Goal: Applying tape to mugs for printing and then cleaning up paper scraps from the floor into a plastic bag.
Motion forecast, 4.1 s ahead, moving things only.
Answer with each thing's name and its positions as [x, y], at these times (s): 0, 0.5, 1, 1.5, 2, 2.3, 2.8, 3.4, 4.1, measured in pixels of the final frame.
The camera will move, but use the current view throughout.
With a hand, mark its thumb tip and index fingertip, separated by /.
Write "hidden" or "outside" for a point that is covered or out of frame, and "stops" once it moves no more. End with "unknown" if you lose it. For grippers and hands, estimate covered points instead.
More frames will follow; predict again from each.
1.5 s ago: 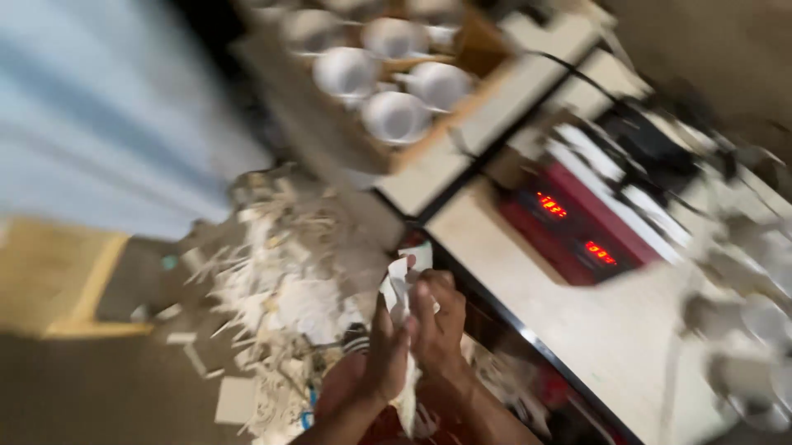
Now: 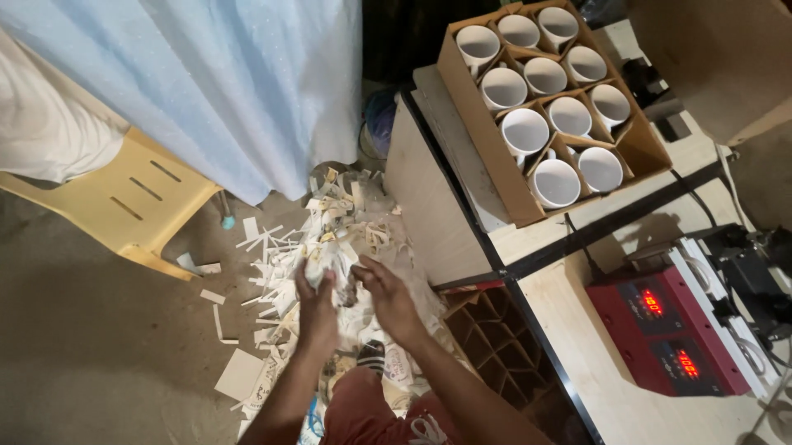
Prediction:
left hand: [328, 271]/[306, 260] [340, 242]/[311, 211] [356, 256]/[355, 252] [338, 231]/[345, 221] [356, 232]/[349, 231] [518, 370]/[512, 368] outside outside outside
right hand: [367, 272]/[361, 257] [379, 256]/[377, 251] [374, 261]/[370, 242] [377, 253]/[378, 250] [529, 366]/[528, 361] outside outside outside outside

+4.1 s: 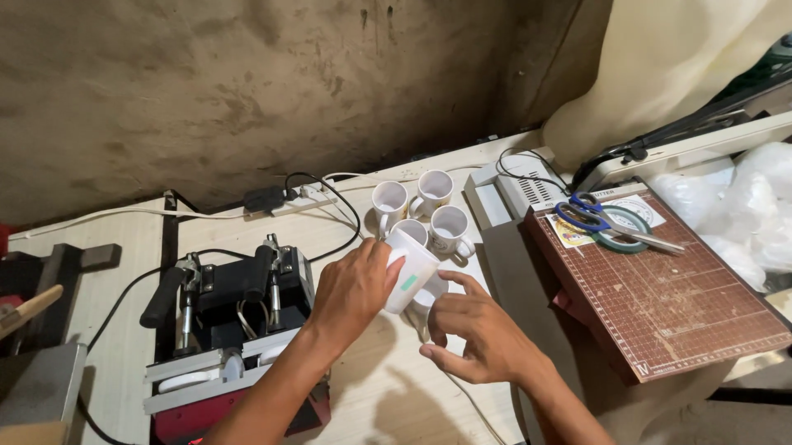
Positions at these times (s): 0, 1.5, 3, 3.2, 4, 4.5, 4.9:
white printed mug: [408, 269] [414, 264] [400, 261] [393, 257] [405, 250] [394, 280] [395, 279]
transfer paper strip with green tape: [416, 274] [424, 270] [411, 262] [423, 267] [424, 278] [423, 234] [420, 247]
left hand: [402, 263]/[385, 260] [409, 263]/[391, 262] [385, 251]/[370, 249] [377, 245]/[363, 241] [382, 254]/[378, 251] [399, 300]/[382, 294] [392, 302]/[377, 293]
right hand: [424, 351]/[448, 346] [421, 335]/[445, 329] [430, 271]/[430, 263] [439, 287]/[437, 281] [433, 268]/[429, 266] [452, 208]/[451, 207] [448, 242]/[424, 230]

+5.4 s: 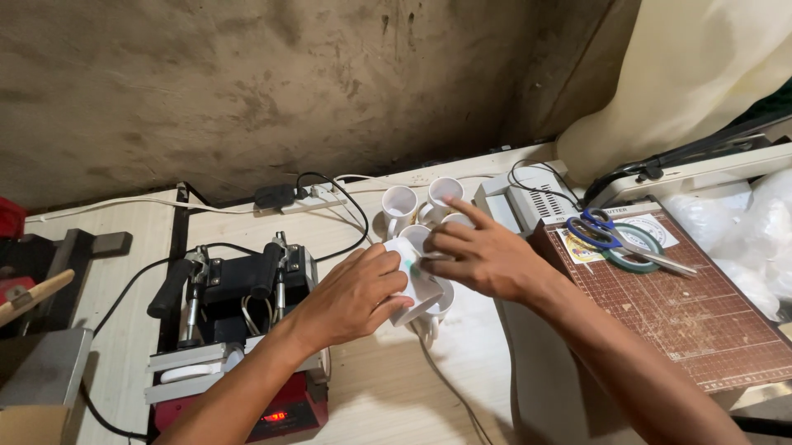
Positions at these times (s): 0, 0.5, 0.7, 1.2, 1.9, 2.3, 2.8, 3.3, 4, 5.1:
white printed mug: [413, 282] [415, 289] [413, 277] [415, 271] [415, 269] [405, 229] [406, 230] [410, 239] [418, 239] [466, 244]
transfer paper strip with green tape: [423, 260] [474, 300] [477, 307] [460, 311] [448, 230] [417, 283] [453, 303] [458, 287] [490, 290] [500, 362]
left hand: [410, 306]/[392, 296] [410, 306]/[392, 298] [408, 299]/[393, 291] [409, 297]/[390, 289] [405, 281]/[383, 276] [361, 221]/[372, 238] [392, 239]/[391, 245] [400, 245]/[394, 249] [400, 243]/[399, 248] [479, 285]/[477, 278]
right hand: [444, 265]/[422, 261] [423, 271]/[419, 261] [418, 253]/[423, 245] [420, 236]/[425, 237] [464, 222]/[449, 206] [459, 272]/[443, 258] [443, 263]/[451, 273] [456, 221]/[457, 232] [512, 223]/[519, 198] [482, 276]/[482, 280]

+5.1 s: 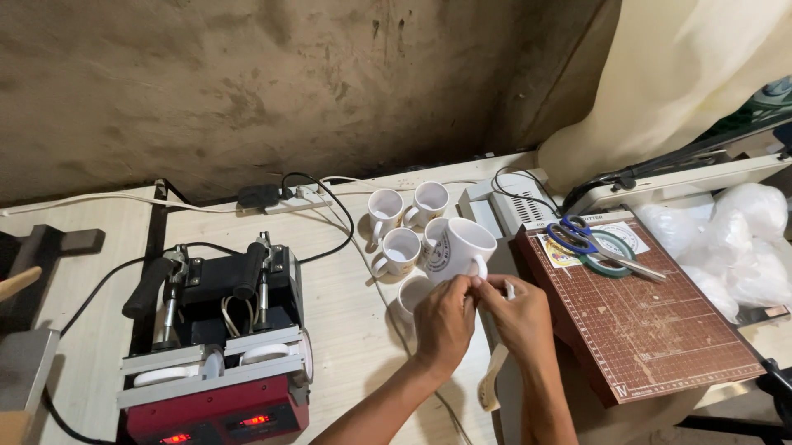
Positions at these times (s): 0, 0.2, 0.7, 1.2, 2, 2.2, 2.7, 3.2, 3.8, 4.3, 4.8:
white printed mug: [462, 251] [477, 266] [481, 293] [468, 284] [468, 286] [468, 287] [468, 287] [468, 287] [468, 287] [468, 287] hidden
transfer paper strip with green tape: [494, 368] [497, 386] [501, 396] [480, 377] [441, 272] [401, 262] [355, 284] outside outside outside hidden
left hand: [475, 291]/[473, 284] [489, 317]/[484, 309] [466, 347]/[458, 346] [440, 303]/[435, 302] [412, 256]/[431, 238] [381, 237]/[408, 224] [349, 247]/[347, 204] [192, 400]/[266, 340] outside outside outside
right hand: [477, 283]/[477, 286] [493, 299]/[489, 298] [490, 316]/[495, 312] [478, 312]/[481, 310] [481, 248]/[471, 246] [419, 256]/[403, 229] [352, 293]/[352, 232] [242, 404]/[255, 399] outside outside outside

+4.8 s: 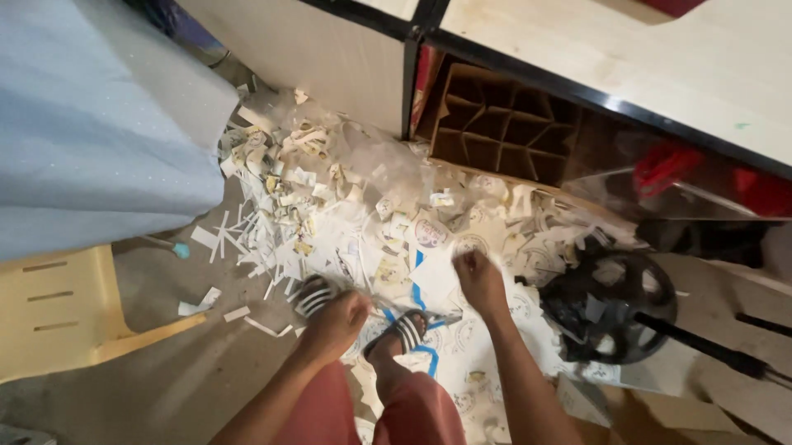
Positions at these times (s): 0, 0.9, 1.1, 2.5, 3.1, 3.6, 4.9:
clear plastic bag: [390, 173] [390, 173] [390, 173] [399, 187] [425, 183] [410, 196] [400, 169]
left hand: [369, 307]/[365, 306] [343, 266]/[343, 262] [349, 254]/[349, 251] [327, 129]/[328, 110] [353, 171]/[352, 158] [368, 156]/[381, 165] [361, 149]/[382, 147]
right hand: [454, 261]/[459, 260] [371, 225]/[374, 210] [373, 201]/[380, 187] [457, 176]/[462, 178] [487, 179]/[495, 170] [384, 257]/[408, 211] [396, 215]/[405, 219]

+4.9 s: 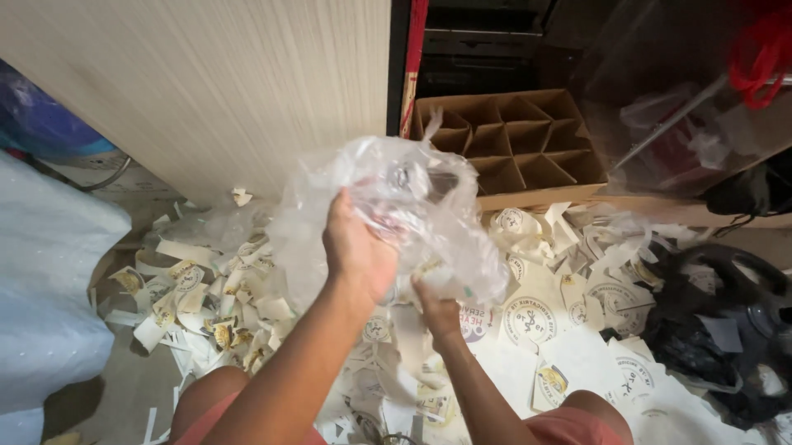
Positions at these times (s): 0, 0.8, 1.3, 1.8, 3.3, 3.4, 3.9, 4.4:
clear plastic bag: [396, 222] [334, 248] [374, 273] [392, 272] [366, 270] [370, 270] [386, 272] [398, 282]
handful of paper scraps: [427, 282] [538, 269] [447, 246] [397, 253] hidden hidden hidden hidden
small bunch of paper scraps: hidden hidden hidden hidden [471, 290] [463, 295] [504, 286] [577, 245]
left hand: [344, 189]/[375, 175] [234, 192]/[262, 193] [322, 205]/[346, 212] [310, 193]/[329, 185] [276, 232]/[281, 202] [288, 234]/[292, 209] [291, 271]/[304, 231] [297, 276]/[317, 229]
right hand: [415, 281]/[425, 284] [551, 278]/[543, 281] [430, 260]/[426, 245] [401, 265]/[397, 234] [450, 295]/[486, 271] [442, 300]/[480, 280] [502, 296]/[512, 288] [580, 247]/[576, 243]

